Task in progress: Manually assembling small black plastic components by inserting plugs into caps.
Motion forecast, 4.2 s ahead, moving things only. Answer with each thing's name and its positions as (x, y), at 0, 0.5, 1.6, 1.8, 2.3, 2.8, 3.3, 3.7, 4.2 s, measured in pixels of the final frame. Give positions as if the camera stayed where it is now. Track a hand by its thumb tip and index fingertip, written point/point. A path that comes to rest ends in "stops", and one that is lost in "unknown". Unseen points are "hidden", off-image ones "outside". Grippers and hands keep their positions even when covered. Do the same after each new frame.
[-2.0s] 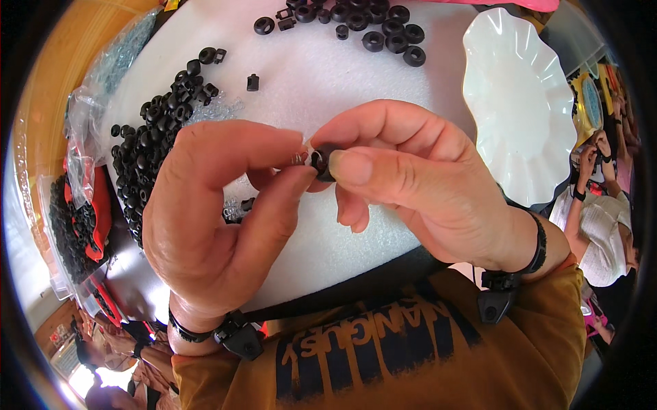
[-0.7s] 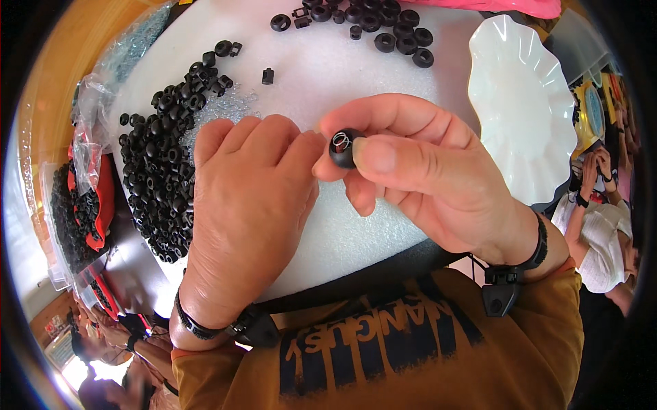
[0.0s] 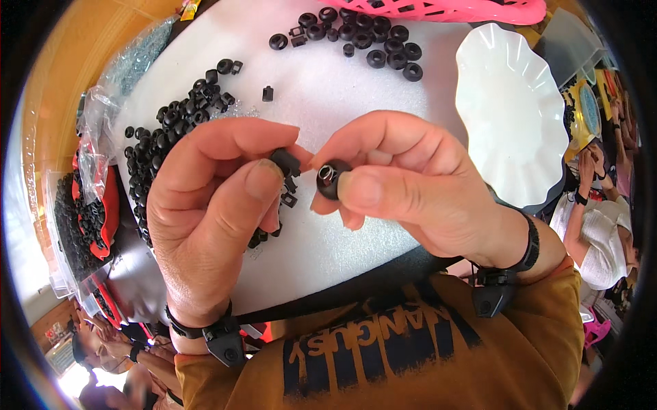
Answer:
round black plastic cap: (333, 179) (335, 182) (374, 180) (376, 184) (340, 175) (340, 197) (348, 193) stops
small black plastic plug: (285, 162) (307, 170) hidden hidden (322, 171) (321, 196) (326, 186) (326, 189) (332, 192)
left hand: (260, 164)/(274, 128) (291, 181)/(292, 142) (328, 203)/(326, 156) (327, 208)/(328, 165) (293, 186)/(305, 150) (279, 201)/(296, 167) (297, 198)/(312, 165) (295, 197)/(314, 159) (295, 200)/(312, 166)
right hand: (365, 177)/(321, 154) (369, 180)/(325, 168) (376, 191)/(364, 165) (378, 188)/(363, 168) (359, 173)/(335, 159) (351, 224)/(339, 186) (356, 220)/(344, 185) (359, 227)/(342, 185) (356, 217)/(340, 177)

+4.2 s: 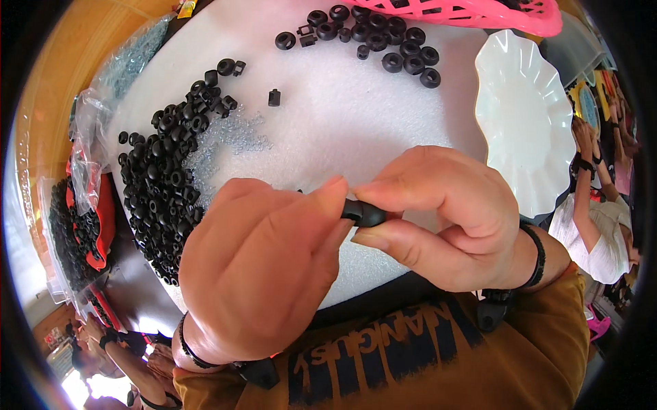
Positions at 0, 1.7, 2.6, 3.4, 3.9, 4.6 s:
round black plastic cap: (371, 213) (351, 202) (353, 205) (357, 210) (357, 227) (356, 237)
small black plastic plug: (351, 210) (343, 186) hidden hidden hidden hidden
left hand: (309, 219)/(330, 182) (336, 211)/(334, 164) (332, 202)/(333, 169) (333, 203)/(344, 172) (353, 225)/(312, 206) (374, 243)/(307, 225)
right hand: (375, 236)/(362, 195) (389, 196)/(363, 197) (383, 190)/(371, 190) (382, 201)/(342, 199) (382, 220)/(346, 222) (382, 226)/(353, 253)

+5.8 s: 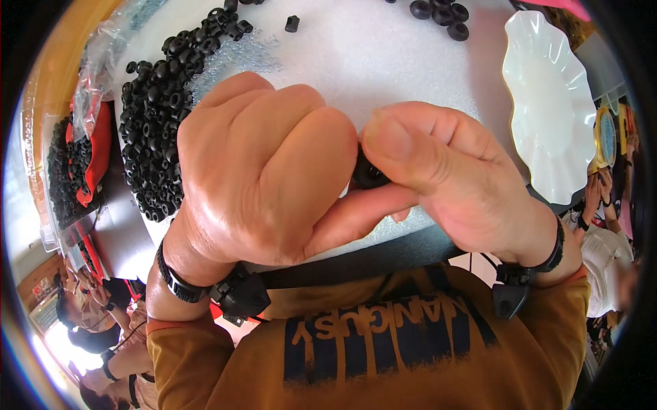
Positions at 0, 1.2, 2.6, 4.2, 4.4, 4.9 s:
round black plastic cap: (370, 171) (388, 161) hidden hidden hidden hidden
left hand: (393, 201)/(317, 126) (375, 142)/(344, 145) (216, 242)/(212, 251) (221, 279)/(211, 274) unknown
right hand: (389, 119)/(349, 177) (420, 84)/(349, 166) unknown

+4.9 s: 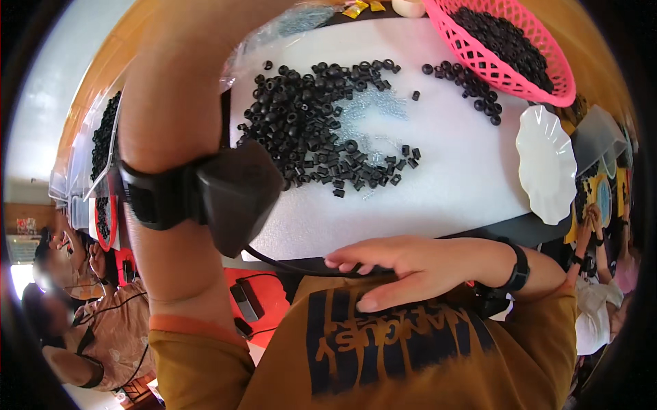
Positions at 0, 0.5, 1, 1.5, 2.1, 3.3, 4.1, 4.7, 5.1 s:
round black plastic cap: hidden hidden hidden hidden hidden (419, 74) (425, 145) (423, 160) (415, 180)
left hand: outside (355, 95)/(342, 101) (294, 126)/(290, 132) (347, 114)/(348, 105) (380, 112)/(387, 101) (416, 77)/(415, 67) (411, 131)/(409, 134) (397, 119)/(396, 113) (399, 109)/(402, 101)
right hand: (364, 297)/(340, 263) (451, 336)/(407, 316) (423, 259)/(415, 255) (432, 136)/(424, 154) (465, 102)/(448, 112) (449, 114)/(434, 119) (434, 162)/(422, 132) (431, 174)/(418, 154) (424, 195)/(416, 180)

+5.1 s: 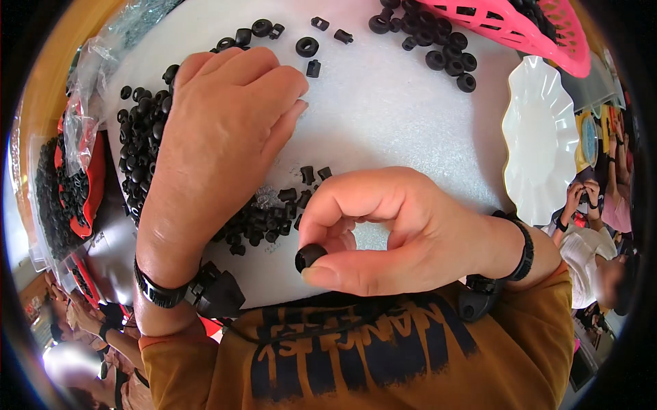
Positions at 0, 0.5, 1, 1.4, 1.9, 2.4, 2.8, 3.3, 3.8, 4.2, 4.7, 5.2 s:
round black plastic cap: (310, 258) (330, 179) (354, 131) (337, 161) (335, 147) (334, 150) (328, 169) (341, 176) (356, 192) (403, 222) (367, 209) (358, 209)
small metal spring: hidden hidden hidden (309, 154) (293, 148) (281, 143) (311, 164) (326, 177) (345, 193) (396, 214) (360, 203) (349, 204)
small black plastic plug: (343, 37) (343, 37) (343, 37) (343, 37) (343, 37) (343, 37) (343, 37) (343, 37) (343, 37) (335, 76) (310, 205) (319, 205)
left hand: (284, 105)/(287, 88) (271, 138)/(283, 116) (271, 117)/(285, 105) (272, 146)/(276, 123) (262, 108)/(256, 104) (249, 110)/(254, 107) (283, 145)/(278, 126) (296, 207)/(305, 166) (321, 39)/(328, 28) (346, 35)/(353, 32) (301, 239)/(310, 163) (309, 243)/(294, 165)
right hand: (326, 286)/(313, 257) (341, 201)/(331, 180) (383, 126)/(356, 132) (367, 176)/(335, 145) (359, 164)/(330, 143) (357, 162)/(331, 143) (349, 186)/(321, 157) (359, 194)/(325, 166) (389, 208)/(348, 175) (439, 232)/(395, 197) (400, 226)/(353, 183) (388, 226)/(350, 183)

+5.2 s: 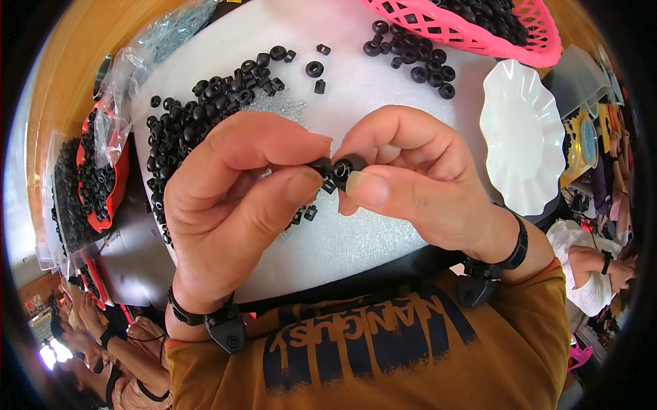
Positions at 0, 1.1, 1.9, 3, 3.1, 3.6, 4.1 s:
round black plastic cap: (349, 172) (339, 172) (335, 188) (359, 152) (363, 151) (352, 153) (343, 153)
small black plastic plug: (320, 167) (330, 170) (314, 181) (344, 148) (352, 139) (336, 141) (338, 140)
left hand: (313, 188)/(304, 141) (306, 187)/(308, 157) (279, 198)/(298, 163) (301, 162)/(320, 126) (310, 153)/(328, 120) (298, 157)/(313, 126) (327, 173)/(328, 118)
right hand: (370, 180)/(343, 157) (348, 204)/(340, 170) (343, 212)/(336, 183) (369, 179)/(358, 149) (391, 149)/(367, 138) (380, 138)/(359, 148) (380, 148)/(357, 147)

